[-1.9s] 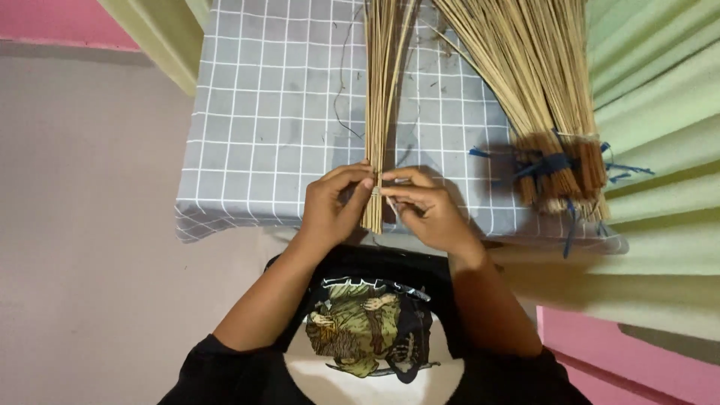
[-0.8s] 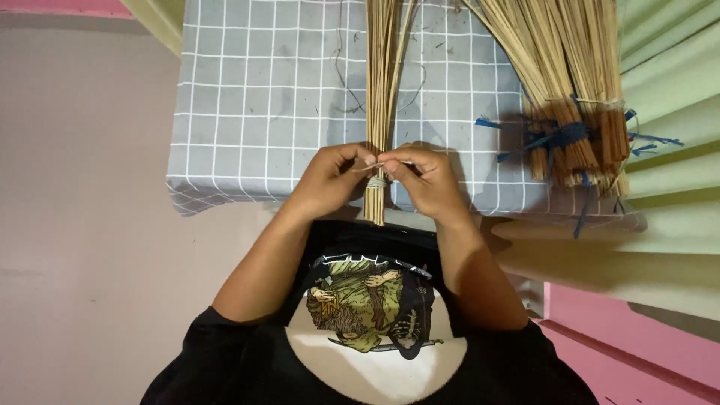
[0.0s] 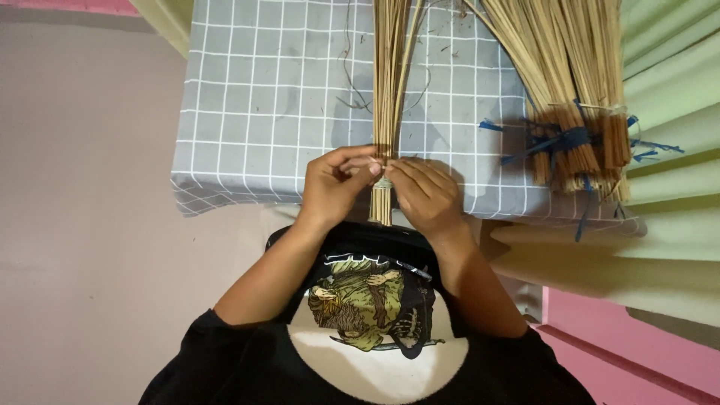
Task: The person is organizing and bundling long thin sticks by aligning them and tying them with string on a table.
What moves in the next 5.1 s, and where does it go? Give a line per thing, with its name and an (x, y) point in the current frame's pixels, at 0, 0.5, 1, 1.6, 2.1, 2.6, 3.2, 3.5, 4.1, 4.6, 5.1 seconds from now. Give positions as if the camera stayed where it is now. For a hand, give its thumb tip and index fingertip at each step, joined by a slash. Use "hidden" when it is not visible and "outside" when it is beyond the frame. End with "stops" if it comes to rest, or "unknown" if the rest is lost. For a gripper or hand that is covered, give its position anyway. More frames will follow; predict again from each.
bundle of thin sticks tied with white string: (388, 90) (387, 89) (394, 68) (414, 70) (449, 69) (697, 72) (619, 56) (574, 58) (501, 50) (467, 54) (467, 54)
bundle of thin sticks tied with white string: (602, 56) (602, 56) (602, 56) (602, 56) (602, 56) (602, 56) (602, 56) (602, 56) (602, 56) (602, 56) (605, 11)
left hand: (379, 167)/(376, 145) (343, 163)/(342, 154) (376, 173)/(380, 164) (377, 187)/(382, 168) (369, 45)/outside outside (384, 52)/(371, 60) (399, 48)/(388, 14) (416, 94)/(435, 29) (432, 174)/(450, 124) (429, 184)/(445, 148)
right hand: (394, 167)/(388, 166) (435, 188)/(420, 184) (417, 185)/(433, 162) (451, 189)/(454, 147) (575, 246)/(558, 191) (706, 287)/(707, 210) (597, 205)/(639, 186) (538, 203)/(574, 170) (500, 173)/(511, 140) (525, 163)/(533, 131) (590, 116)/(619, 85)

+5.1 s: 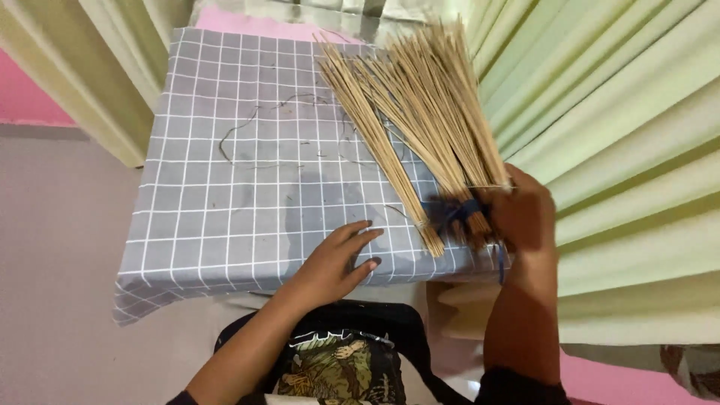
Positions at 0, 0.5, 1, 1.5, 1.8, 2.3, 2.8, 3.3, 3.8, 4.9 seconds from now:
bundle of thin sticks tied with white string: (380, 152) (391, 142) (401, 162) stops
bundle of thin sticks tied with white string: (472, 126) (556, 103) (388, 136) (359, 138) (345, 138) (334, 133) (343, 147) (351, 146) (352, 150) (358, 152)
white string: hidden hidden (393, 211) (382, 214) (366, 208) (354, 214) (356, 216) (352, 215) (353, 219) (342, 222)
left hand: (373, 265)/(381, 231) (408, 202)/(402, 177) (368, 217)/(371, 203) (343, 240)/(342, 219) (352, 225)/(348, 205) (347, 223)/(350, 219) (353, 224)/(352, 211) (348, 222)/(347, 218) (338, 225)/(337, 224) (297, 208)/(305, 202)
right hand: (487, 192)/(500, 168) (511, 228)/(522, 209) (423, 205)/(398, 183) (384, 211)/(377, 194) (393, 202)/(369, 184) (359, 216)/(353, 188) (358, 225)/(356, 186) (349, 228)/(357, 189) (341, 231)/(360, 192) (352, 236)/(365, 194)

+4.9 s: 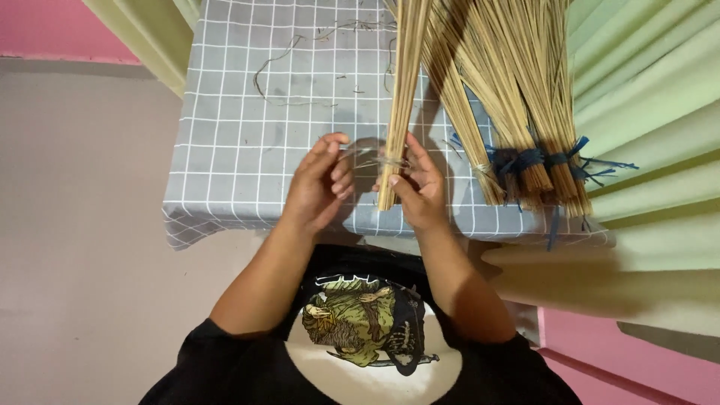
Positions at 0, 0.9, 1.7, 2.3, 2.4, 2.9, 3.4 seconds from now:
bundle of thin sticks tied with white string: (404, 84) (303, 79) (285, 93) (203, 109) (220, 118) (198, 113) (207, 123)
white string: (380, 162) (365, 171) (363, 251) (485, 258) (454, 253) (397, 239) (304, 180)
left hand: (333, 142)/(341, 137) (339, 108)/(350, 118) (322, 116)/(330, 121) (246, 110)/(262, 110) (235, 119)/(247, 125) (261, 124)/(268, 116) (237, 122)/(251, 123)
right hand: (390, 178)/(408, 134) (402, 202)/(388, 173) (393, 306)/(385, 310) (499, 262)/(499, 235) (498, 260)/(478, 208) (415, 260)/(431, 281) (665, 139)/(654, 150)

